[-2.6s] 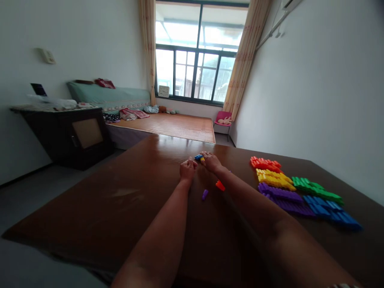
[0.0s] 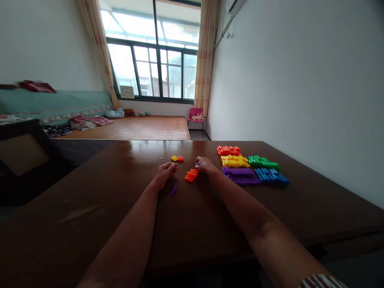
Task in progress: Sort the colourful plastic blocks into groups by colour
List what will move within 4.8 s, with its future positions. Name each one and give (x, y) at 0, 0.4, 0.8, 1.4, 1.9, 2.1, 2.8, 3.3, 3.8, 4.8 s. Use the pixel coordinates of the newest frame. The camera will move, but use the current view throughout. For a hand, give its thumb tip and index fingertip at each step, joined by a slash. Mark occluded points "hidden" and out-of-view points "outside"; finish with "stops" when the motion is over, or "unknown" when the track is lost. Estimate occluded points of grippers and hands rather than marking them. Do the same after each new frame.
purple plastic block: (197, 165) (241, 173) hidden hidden hidden hidden hidden hidden hidden hidden
orange plastic block: (193, 172) (193, 172) (193, 172) (194, 173) (232, 153) (240, 146) (228, 146) hidden hidden hidden
right hand: (192, 161)/(192, 158) (237, 173)/(237, 170) (213, 174)/(212, 170) (197, 176)/(198, 175) (228, 151)/(232, 152) (238, 143)/(242, 146) (225, 146)/(228, 147) (192, 178)/(192, 172) unknown

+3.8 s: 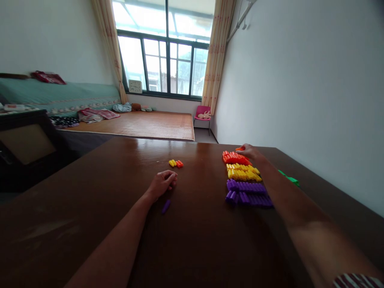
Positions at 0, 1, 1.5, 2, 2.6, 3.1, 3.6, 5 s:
yellow plastic block: (172, 163) (172, 163) (172, 163) (172, 163) (172, 163) (197, 169) (243, 171) hidden
single purple tube block: (166, 206) (166, 206) (166, 206) (166, 206) (166, 206) (166, 206) (166, 206) (275, 194)
left hand: (178, 174)/(178, 178) (176, 172)/(175, 179) (176, 172)/(176, 178) (177, 172)/(176, 178) (168, 167)/(170, 175) (170, 167)/(171, 175) (169, 168)/(171, 175) (196, 190)/(194, 190)

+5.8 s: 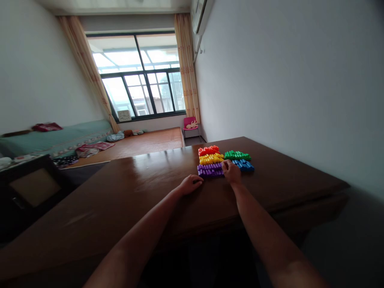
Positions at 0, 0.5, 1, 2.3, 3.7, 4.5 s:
bunch of purple blocks: (211, 170) (211, 170) (210, 170) (158, 180) (161, 183) (165, 188)
bunch of blue blocks: (243, 166) (243, 166) (242, 166) (170, 181) (168, 189) (168, 189)
bunch of orange blocks: (208, 150) (208, 150) (208, 150) (208, 150) (190, 163) (175, 171)
bunch of yellow blocks: (211, 159) (211, 159) (211, 159) (211, 159) (201, 171) (208, 169)
left hand: (201, 183)/(202, 182) (183, 177)/(184, 178) (202, 181)/(200, 163) (155, 172)/(157, 170) (162, 176)/(162, 171) (163, 178)/(162, 170)
right hand: (223, 163)/(223, 164) (207, 171)/(209, 176) (246, 156)/(247, 158) (173, 159)/(170, 160) (184, 159)/(188, 158) (208, 150)/(213, 152)

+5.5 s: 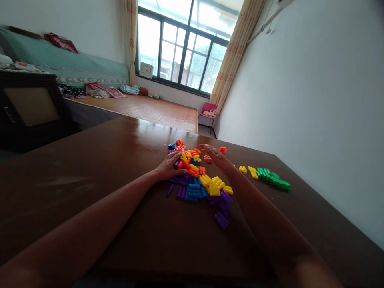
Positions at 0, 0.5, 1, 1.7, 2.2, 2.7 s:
bunch of blue blocks: (195, 191) (195, 191) (195, 191) (195, 191) (195, 191) (187, 197)
bunch of yellow blocks: (215, 186) (215, 186) (215, 186) (215, 186) (215, 186) (200, 177)
bunch of green blocks: (274, 179) (269, 176) (248, 170) (194, 164) (211, 174) (205, 166)
left hand: (187, 172)/(183, 154) (185, 167)/(180, 153) (186, 168)/(183, 153) (187, 170)/(183, 150) (176, 156)/(175, 147) (175, 157)/(176, 152)
right hand: (206, 147)/(199, 146) (280, 169)/(281, 170) (247, 167)/(248, 166) (189, 147)/(188, 151) (219, 189)/(217, 168) (200, 191)/(203, 172)

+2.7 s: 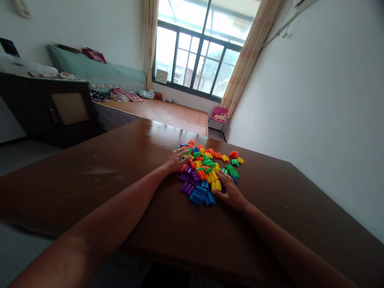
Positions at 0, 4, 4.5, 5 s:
bunch of purple blocks: (190, 181) (171, 187) stops
bunch of blue blocks: (202, 194) (192, 193) (236, 184) (236, 184)
bunch of orange blocks: (199, 160) (173, 151) stops
bunch of yellow blocks: (212, 178) (183, 165) stops
bunch of green blocks: (219, 167) (192, 164) stops
left hand: (190, 157)/(190, 152) (158, 142)/(161, 144) (154, 143)/(157, 142) (156, 143)/(160, 145)
right hand: (213, 190)/(216, 173) (189, 209)/(177, 187) (207, 164)/(203, 158) (216, 163)/(210, 165)

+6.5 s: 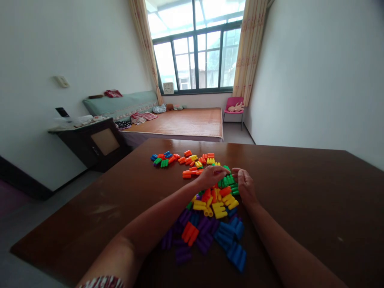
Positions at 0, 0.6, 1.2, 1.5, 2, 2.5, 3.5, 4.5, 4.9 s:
bunch of purple blocks: (190, 235) (190, 235) (190, 235) (190, 235) (190, 235) (190, 235) (190, 235) (184, 212) (182, 201)
bunch of orange blocks: (210, 193) (211, 184) (211, 184) (211, 184) (211, 184) (211, 184) (211, 184) (203, 167) (199, 165)
bunch of yellow blocks: (216, 206) (217, 207) (217, 207) (217, 207) (217, 207) (217, 207) (221, 208) (230, 209) (229, 213)
left hand: (229, 174)/(233, 175) (159, 148)/(160, 150) (183, 163)/(184, 162) (196, 172)/(198, 171) (200, 148)/(204, 150) (208, 151)/(207, 152) (199, 213)/(209, 203) (208, 191)/(213, 190) (231, 231)/(238, 221)
right hand: (241, 171)/(235, 171) (240, 173)/(235, 172) (235, 174)/(231, 174) (235, 174)/(231, 175) (235, 174)/(231, 175) (235, 174)/(230, 175) (235, 175)/(230, 175) (231, 175)/(227, 174) (240, 170)/(232, 171)

